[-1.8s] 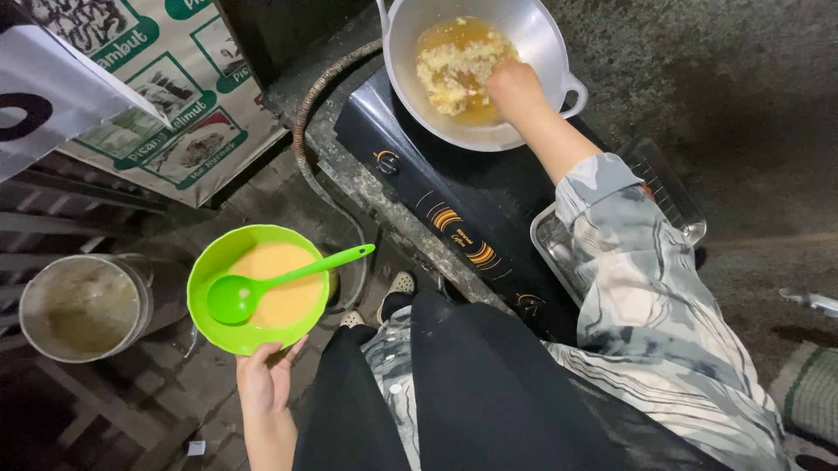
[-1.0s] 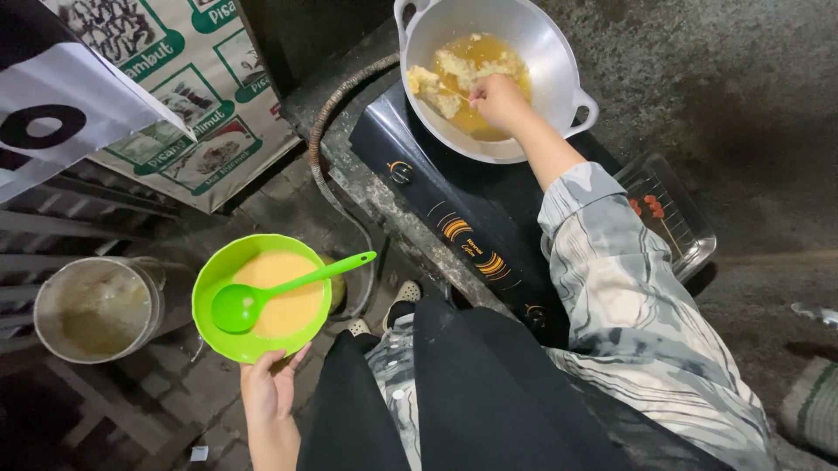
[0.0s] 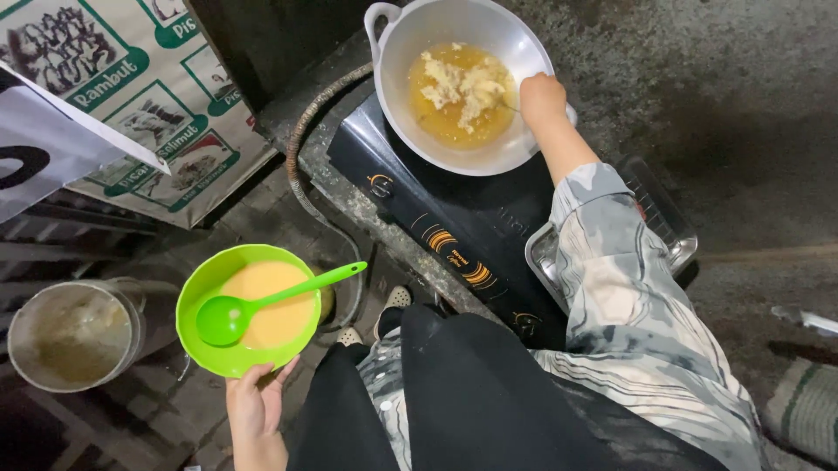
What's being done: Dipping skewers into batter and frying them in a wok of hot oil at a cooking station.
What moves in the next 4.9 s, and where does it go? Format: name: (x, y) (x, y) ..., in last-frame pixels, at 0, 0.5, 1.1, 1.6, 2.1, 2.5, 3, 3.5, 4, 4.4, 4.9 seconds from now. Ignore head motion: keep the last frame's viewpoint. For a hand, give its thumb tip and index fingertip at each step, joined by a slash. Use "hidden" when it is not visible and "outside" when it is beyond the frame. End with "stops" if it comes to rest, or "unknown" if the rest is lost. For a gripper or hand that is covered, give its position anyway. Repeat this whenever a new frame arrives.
skewer with fried egg batter: (492, 98) (469, 96) (443, 80) (437, 83) (438, 85) (443, 81) (440, 81) (434, 95) (435, 96) (435, 101) (438, 104)
left hand: (270, 362)/(240, 328) (271, 354)/(241, 324) (272, 352)/(242, 325) (272, 350)/(242, 323) (271, 350)/(238, 323) stops
right hand: (536, 98)/(532, 100) (515, 90)/(508, 95) (480, 81)/(475, 90) (481, 90)/(471, 95) (482, 85)/(469, 87) (489, 79)/(482, 82) (490, 82)/(483, 88) (482, 88)/(474, 91) (481, 91)/(471, 91) (471, 89)/(466, 94) (479, 92)/(471, 97)

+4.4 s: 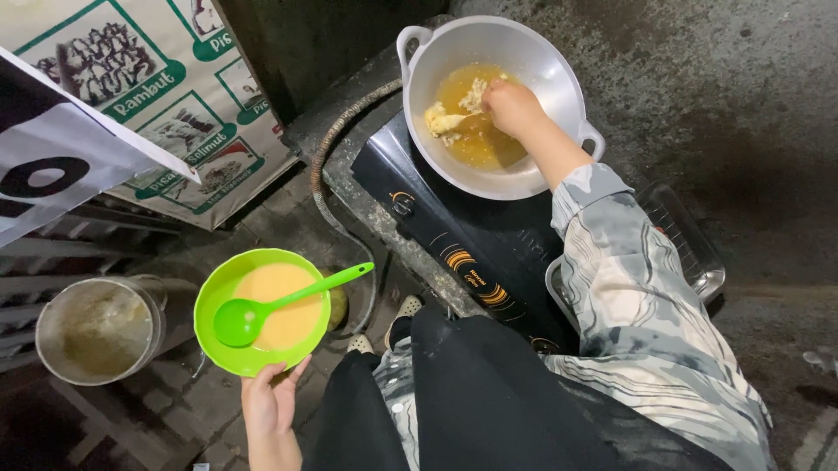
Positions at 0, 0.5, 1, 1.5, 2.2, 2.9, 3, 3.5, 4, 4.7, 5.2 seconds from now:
skewer with fried egg batter: (458, 118) (462, 122) (462, 109) (448, 104) (450, 102) (468, 123) (465, 122) (455, 104) (440, 103) (484, 93) (505, 97)
right hand: (495, 108)/(490, 113) (504, 111)/(495, 116) (513, 105)/(504, 107) (489, 103)/(483, 107) (488, 108)/(481, 113) (516, 119)/(508, 121) (515, 120)/(508, 126) (504, 111)/(495, 118) (470, 116)/(468, 118) (520, 103)/(516, 104) (549, 101)/(546, 103)

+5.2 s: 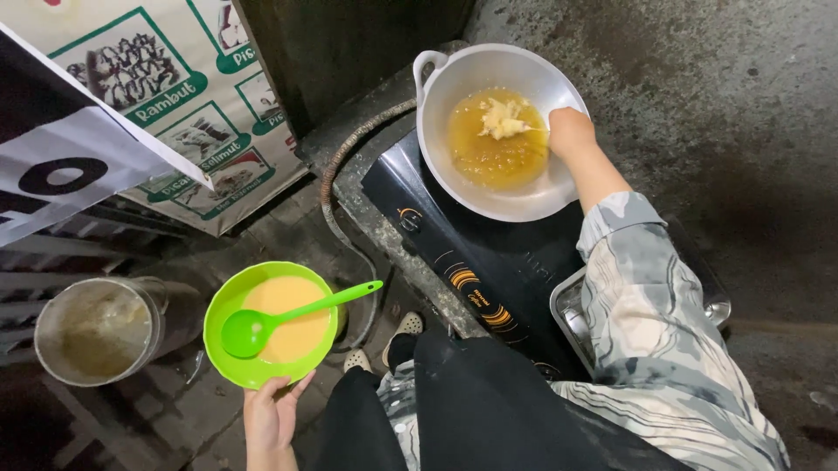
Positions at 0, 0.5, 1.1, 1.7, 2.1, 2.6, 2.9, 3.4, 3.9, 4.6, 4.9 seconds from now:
skewer with fried egg batter: (517, 126) (486, 112) (474, 111) (466, 127) (464, 133) (462, 154) (468, 139) (481, 164) (468, 158) (449, 138) (451, 124)
right hand: (560, 132)/(557, 134) (528, 117)/(520, 119) (516, 111)/(509, 114) (502, 125)/(500, 128) (500, 136)/(498, 143) (495, 162)/(492, 169) (499, 152)/(499, 161) (529, 171)/(524, 177) (517, 156)/(505, 161) (478, 152)/(478, 163) (478, 145)/(477, 156)

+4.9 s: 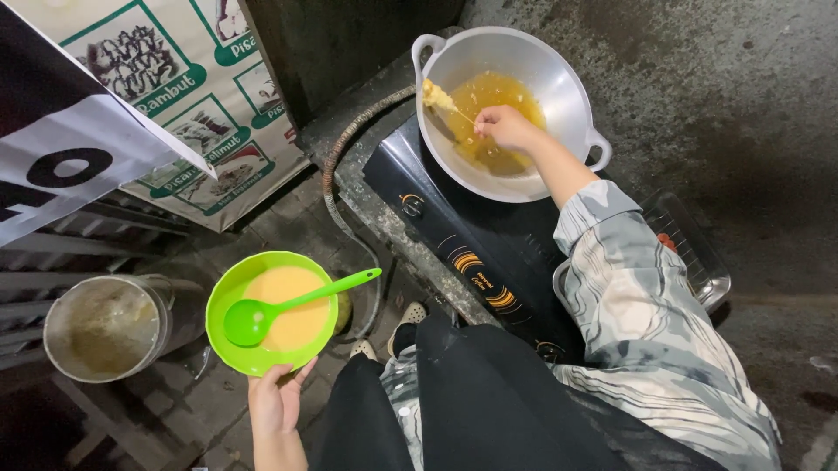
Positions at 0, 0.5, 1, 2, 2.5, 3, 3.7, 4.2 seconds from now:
green plastic bowl: (271, 314) (277, 304) (298, 291) (339, 278) (367, 269) (374, 271) (388, 280) (431, 271)
green plastic ladle: (288, 305) (294, 296) (316, 287) (355, 278) (383, 272) (389, 275) (403, 283) (442, 278)
skewer with fried egg batter: (450, 106) (492, 78) (556, 140) (677, 231) (704, 328) (683, 326) (657, 304) (677, 322)
left hand: (289, 360)/(261, 330) (289, 352)/(264, 320) (298, 347)/(282, 304) (327, 331)/(324, 286) (352, 321)/(351, 276) (360, 324)/(359, 280) (372, 333)/(371, 285) (410, 329)/(407, 283)
right hand: (478, 126)/(477, 137) (518, 114)/(513, 123) (576, 170)/(568, 178) (671, 269)/(661, 272) (688, 364)/(678, 364) (674, 359)/(662, 356) (647, 334)/(646, 337) (500, 346)/(533, 291)

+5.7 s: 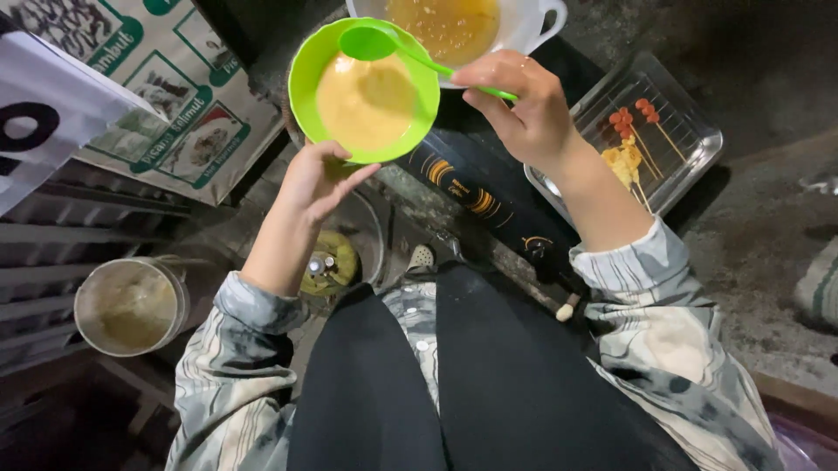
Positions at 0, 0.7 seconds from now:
green plastic bowl: (364, 90) (379, 38)
green plastic ladle: (419, 60) (454, 18)
left hand: (350, 153)/(343, 121) (369, 101)/(357, 75)
right hand: (467, 90)/(457, 83) outside

